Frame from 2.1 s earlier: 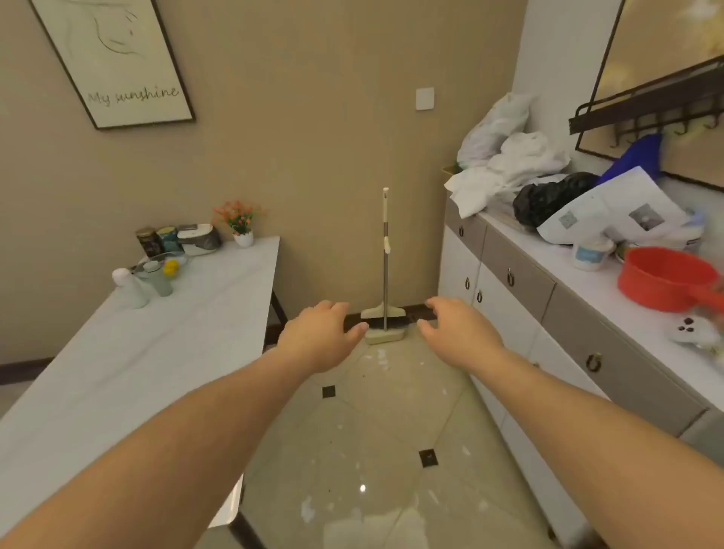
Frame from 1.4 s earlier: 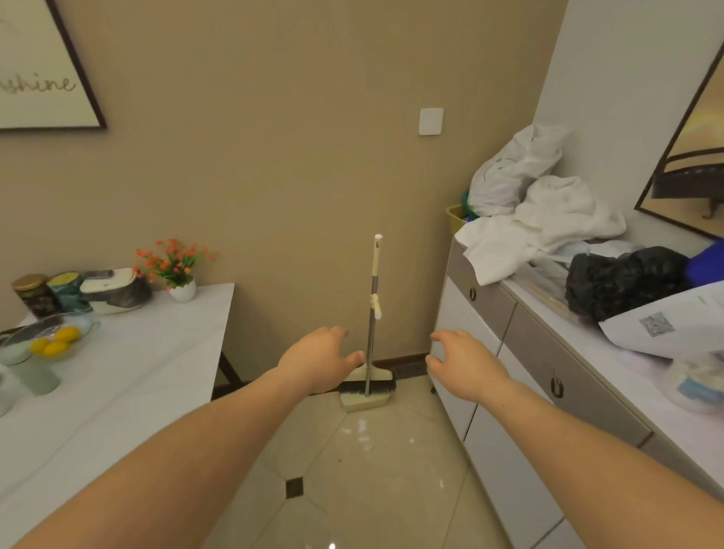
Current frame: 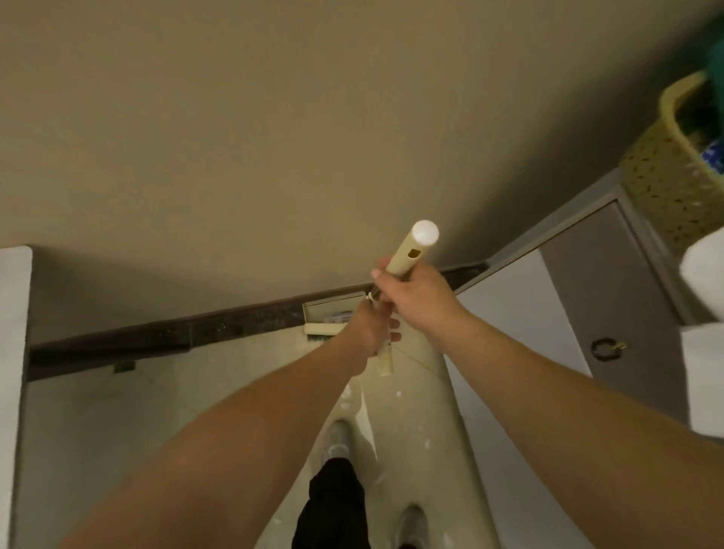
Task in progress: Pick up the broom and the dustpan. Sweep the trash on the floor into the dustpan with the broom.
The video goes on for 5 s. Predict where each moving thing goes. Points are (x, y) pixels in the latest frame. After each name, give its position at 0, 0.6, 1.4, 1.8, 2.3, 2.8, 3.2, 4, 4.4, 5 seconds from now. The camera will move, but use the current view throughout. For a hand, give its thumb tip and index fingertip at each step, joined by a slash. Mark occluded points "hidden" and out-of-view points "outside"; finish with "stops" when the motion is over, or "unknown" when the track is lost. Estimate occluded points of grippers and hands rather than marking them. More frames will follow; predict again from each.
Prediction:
cream broom with metal pole: (379, 289) (400, 274) (421, 370) (398, 392) (367, 440) (364, 463) (367, 473) (439, 463) outside outside
cream long-handled dustpan: (337, 315) (342, 344) (322, 405) (308, 465) (306, 465) (305, 465) (307, 463) (317, 496) (340, 531) outside
left hand: (388, 298)/(391, 311) (373, 276)/(372, 306) (411, 546)/(378, 498) outside outside outside outside outside outside outside
right hand: (372, 272)/(375, 265) (436, 215)/(437, 214) (528, 514)/(518, 513) outside outside outside outside outside outside outside

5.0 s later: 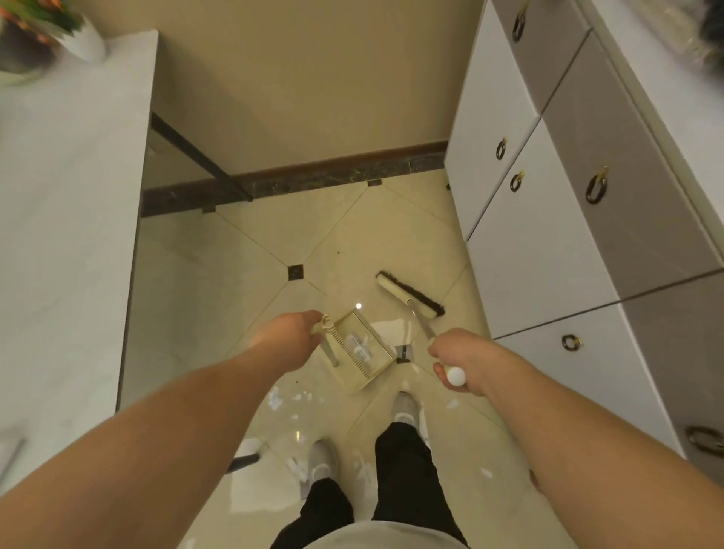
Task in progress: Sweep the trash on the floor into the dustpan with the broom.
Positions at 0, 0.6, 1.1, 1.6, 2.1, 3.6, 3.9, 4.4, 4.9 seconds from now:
cream broom with metal pole: (422, 320) (419, 395) (361, 480) (404, 538) (372, 540) (301, 509) outside outside outside
cream long-handled dustpan: (355, 352) (298, 408) (239, 463) (253, 500) outside outside outside outside outside
pile of white paper scraps: hidden hidden hidden hidden (360, 493) (360, 493) (360, 493) (360, 493) outside
left hand: (322, 330)/(321, 319) (270, 387)/(275, 364) (224, 428)/(232, 403) (219, 469)/(225, 440) outside/(186, 534) outside outside outside outside
right hand: (434, 354)/(433, 357) (429, 439)/(430, 439) (382, 520)/(386, 525) outside outside (364, 528)/(372, 535) outside outside outside

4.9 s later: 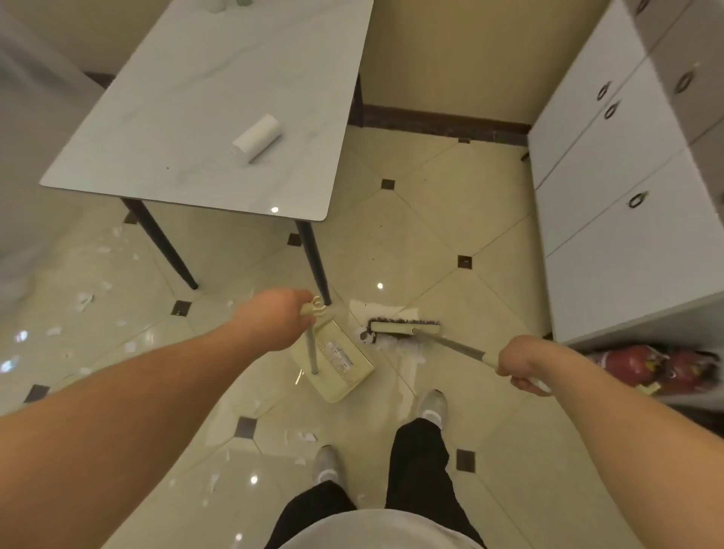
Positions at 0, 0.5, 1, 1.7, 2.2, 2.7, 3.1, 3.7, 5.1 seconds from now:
cream broom with metal pole: (455, 345) (403, 365) (517, 410) (558, 405) (492, 417) (426, 429) (427, 431) (419, 469) outside
cream long-handled dustpan: (333, 361) (310, 398) (367, 399) (466, 393) (472, 382) (353, 359) (332, 353) (350, 386) (379, 532)
pile of white paper scraps: (405, 349) (436, 411) (436, 411) (436, 411) (436, 411) (414, 390) (374, 383) (359, 386) (392, 548)
left hand: (315, 313)/(313, 298) (283, 360)/(283, 341) (348, 361)/(349, 345) (467, 352)/(465, 334) (461, 350)/(464, 324) (359, 321)/(365, 311) (332, 333)/(349, 321) (355, 362)/(370, 351) (390, 473)/(403, 452)
right hand: (507, 372)/(511, 379) (458, 400)/(452, 402) (605, 470)/(593, 451) (606, 471)/(599, 478) unknown

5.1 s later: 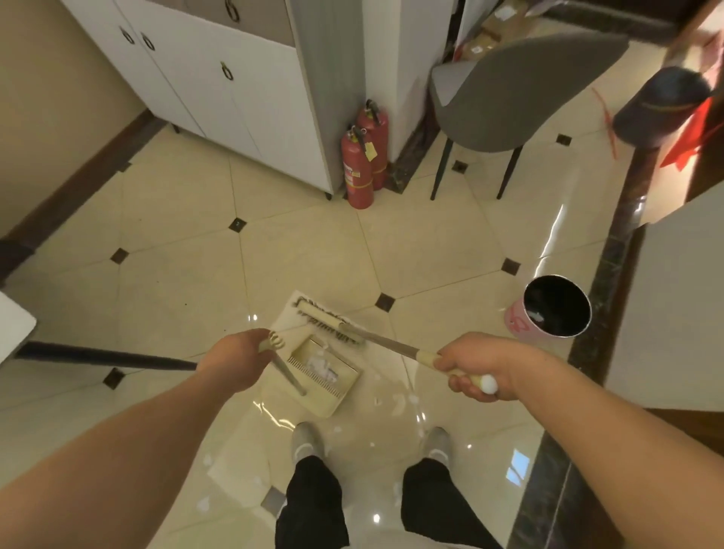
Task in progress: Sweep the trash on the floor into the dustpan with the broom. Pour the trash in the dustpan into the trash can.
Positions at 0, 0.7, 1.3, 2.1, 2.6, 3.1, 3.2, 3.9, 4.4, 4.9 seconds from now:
cream broom with metal pole: (388, 343) (365, 423) outside (387, 534) outside outside outside outside outside outside
cream long-handled dustpan: (317, 375) (288, 445) (259, 509) (291, 532) outside (354, 497) (401, 489) outside outside outside
pile of white paper scraps: (321, 367) (292, 439) (262, 512) (295, 530) outside (362, 500) (412, 490) outside outside (553, 322)
left hand: (273, 346)/(271, 331) (246, 423)/(245, 408) (232, 487)/(247, 451) (262, 505)/(273, 475) (260, 499)/(268, 466) (359, 440)/(363, 397) (409, 439)/(410, 395) outside outside outside
right hand: (439, 365)/(440, 370) (417, 454)/(418, 457) outside outside outside outside outside outside outside outside

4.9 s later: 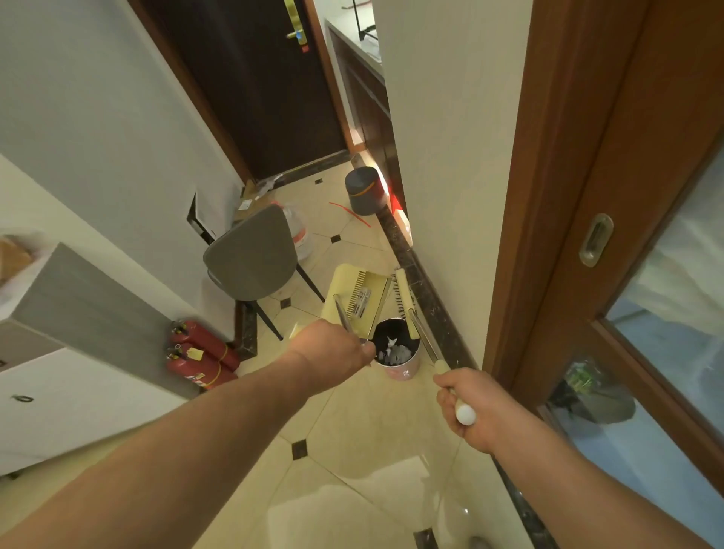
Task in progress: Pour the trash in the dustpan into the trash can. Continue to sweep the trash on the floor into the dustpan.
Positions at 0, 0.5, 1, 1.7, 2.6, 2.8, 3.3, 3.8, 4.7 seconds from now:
cream broom with metal pole: (427, 342) (429, 348) (433, 384) outside outside outside hidden hidden hidden
cream long-handled dustpan: (354, 301) (355, 301) (317, 391) outside outside outside hidden hidden hidden
left hand: (337, 366)/(361, 339) (337, 362)/(362, 333) (295, 417)/(319, 387) outside outside outside unknown
right hand: (435, 383)/(435, 380) (439, 390)/(438, 388) (449, 433)/(448, 430) outside outside outside unknown

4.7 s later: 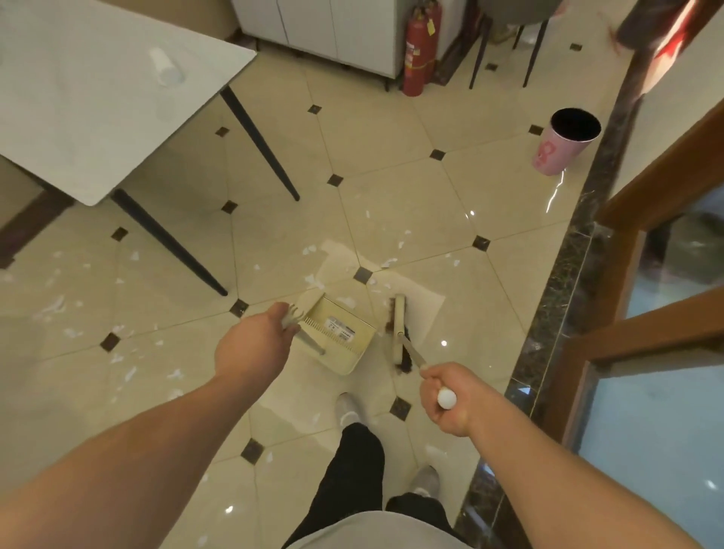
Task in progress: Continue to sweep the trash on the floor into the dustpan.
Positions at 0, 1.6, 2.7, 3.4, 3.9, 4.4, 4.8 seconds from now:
cream broom with metal pole: (415, 357) (420, 142) (363, 159) (289, 178) (345, 229) (232, 314) (253, 337)
cream long-handled dustpan: (330, 332) (358, 164) (329, 181) (295, 221) (280, 295) (220, 371) (196, 421)
left hand: (292, 319)/(287, 308) (320, 164)/(307, 165) (292, 188)/(280, 191) (257, 241)/(243, 248) (231, 304)/(222, 304) (168, 388)/(162, 384) (154, 432)/(149, 421)
right hand: (419, 379)/(426, 379) (419, 169)/(418, 170) (394, 187)/(392, 188) (316, 189)/(315, 191) (402, 212)/(403, 216) (281, 306)/(292, 319) (301, 325)/(313, 334)

